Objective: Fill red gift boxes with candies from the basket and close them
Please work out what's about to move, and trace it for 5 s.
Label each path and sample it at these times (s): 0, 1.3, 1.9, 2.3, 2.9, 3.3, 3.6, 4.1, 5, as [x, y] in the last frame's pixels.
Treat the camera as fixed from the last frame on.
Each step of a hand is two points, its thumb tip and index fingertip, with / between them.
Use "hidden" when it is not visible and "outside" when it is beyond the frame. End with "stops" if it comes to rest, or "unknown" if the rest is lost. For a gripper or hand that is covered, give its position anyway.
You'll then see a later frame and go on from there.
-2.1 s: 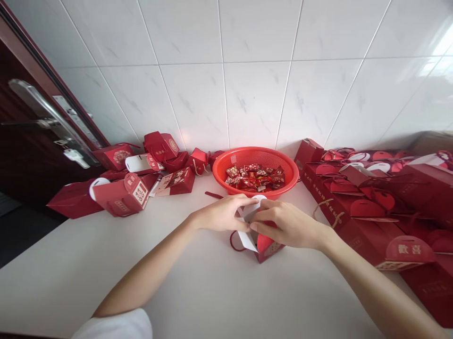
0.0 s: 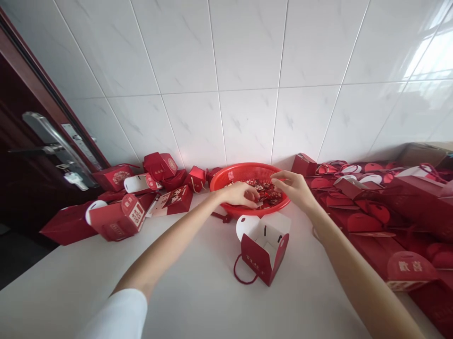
left hand: [254, 206]/[258, 203] [258, 176]/[265, 175] [261, 179]/[261, 175] [248, 176]/[253, 168] [255, 211]/[261, 207] [246, 195]/[246, 195] [243, 205]/[244, 202] [245, 207]/[247, 202] [260, 168]/[255, 178]
right hand: [270, 180]/[270, 181] [260, 182]/[265, 173] [259, 185]/[264, 186] [264, 179]/[269, 175] [268, 175]/[272, 177] [268, 176]/[272, 178] [267, 177]/[271, 179] [267, 177]/[271, 179] [266, 173]/[267, 175]

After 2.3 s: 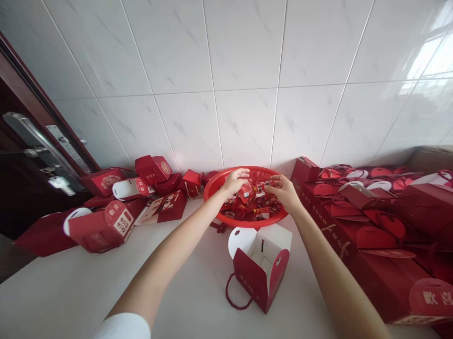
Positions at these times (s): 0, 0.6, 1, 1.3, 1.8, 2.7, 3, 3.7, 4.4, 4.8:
left hand: [246, 182]/[252, 172] [253, 221]/[260, 216] [244, 202]/[243, 202] [240, 212]/[241, 209] [242, 215]/[244, 209] [258, 174]/[252, 184] [260, 179]/[254, 187] [251, 214]/[247, 214] [255, 197]/[263, 196] [253, 193]/[259, 182]
right hand: [263, 185]/[268, 181] [267, 181]/[271, 183] [266, 182]/[271, 185] [266, 183]/[271, 185] [265, 183]/[270, 185] [264, 179]/[265, 181] [267, 178]/[269, 181] [268, 177]/[270, 178] stops

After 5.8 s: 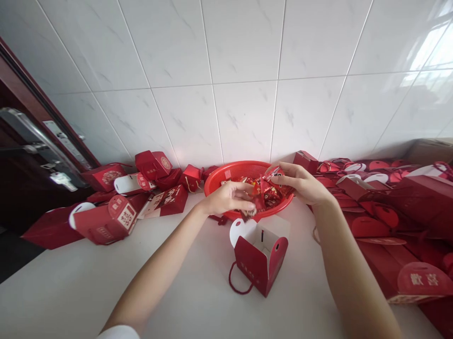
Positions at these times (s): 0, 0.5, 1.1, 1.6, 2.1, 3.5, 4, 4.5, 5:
red gift box with round gold emblem: [260, 256] [261, 262] [258, 262] [261, 263] [271, 281] [275, 283] [277, 277] [265, 254] [264, 254]
handful of red wrapped candies: [271, 178] [258, 220] [255, 263] [255, 263] [255, 263] hidden hidden hidden hidden
left hand: [257, 208]/[261, 195] [246, 260]/[248, 237] [243, 264]/[253, 231] [247, 270]/[253, 239] [250, 276]/[248, 256] [280, 288]/[290, 263] [286, 314]/[280, 287] [255, 265]/[267, 272] [260, 247]/[273, 245]
right hand: [270, 180]/[266, 178] [254, 230]/[249, 231] [256, 229]/[245, 232] [281, 267]/[297, 280] [292, 277]/[290, 253] [281, 273]/[269, 244] [282, 242]/[271, 238] [281, 251]/[287, 258] [289, 258]/[276, 243]

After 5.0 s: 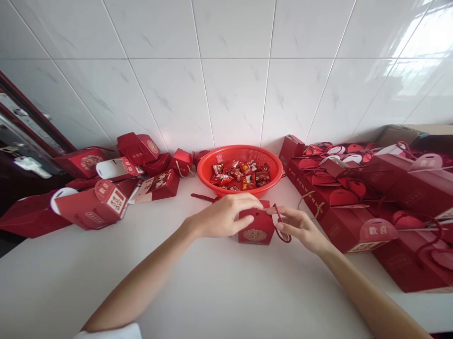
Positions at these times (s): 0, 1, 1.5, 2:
red gift box with round gold emblem: [256, 224] [261, 224] [260, 227] [226, 220]
left hand: [252, 216]/[263, 214] [244, 218]/[252, 204] [248, 199]/[255, 187] [237, 200]/[243, 165]
right hand: [277, 223]/[266, 214] [271, 224]/[264, 219] [265, 186]/[270, 199] [236, 178]/[249, 187]

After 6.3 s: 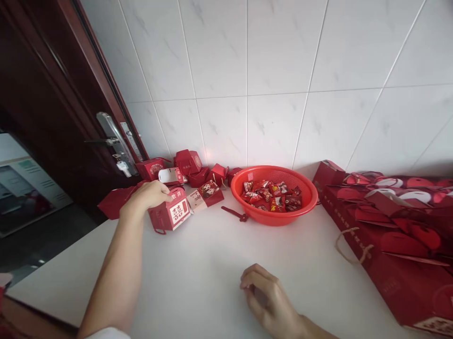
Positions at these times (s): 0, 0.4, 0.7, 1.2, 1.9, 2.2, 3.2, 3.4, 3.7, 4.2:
red gift box with double happiness label: [169, 209] [257, 273] [293, 257] [287, 259] [284, 270] [279, 263] [271, 260] stops
left hand: [171, 198]/[164, 202] [248, 235]/[240, 241] [281, 253]/[276, 262] [293, 272]/[277, 280] [293, 315]/[278, 251] [282, 305]/[283, 248] [274, 218]/[280, 199] [279, 216]/[291, 196] [285, 210]/[302, 201] [275, 198]/[281, 198]
right hand: [249, 295]/[242, 299] [282, 238]/[278, 240] [299, 235]/[299, 231] [309, 249]/[307, 247] [311, 267]/[296, 241] [305, 260]/[291, 238] [293, 236]/[292, 242] [293, 238]/[292, 244] [292, 240]/[292, 244] [293, 242]/[293, 245]

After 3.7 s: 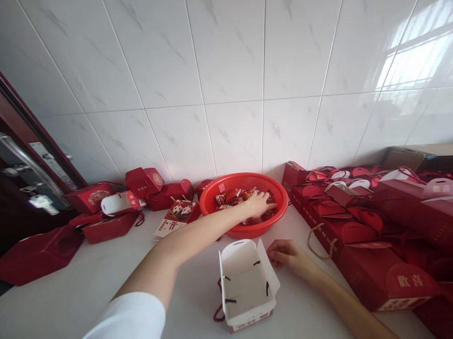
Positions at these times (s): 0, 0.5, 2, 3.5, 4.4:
handful of red wrapped candies: hidden hidden [251, 195] [270, 188] [266, 188]
left hand: [258, 219]/[273, 207] [248, 209]/[254, 207] [243, 193]/[254, 190] [252, 207]/[261, 205] [260, 190]/[261, 185]
right hand: [266, 254]/[268, 258] [268, 256]/[269, 259] [253, 201]/[249, 195] [268, 179]/[270, 178] [265, 179]/[267, 179]

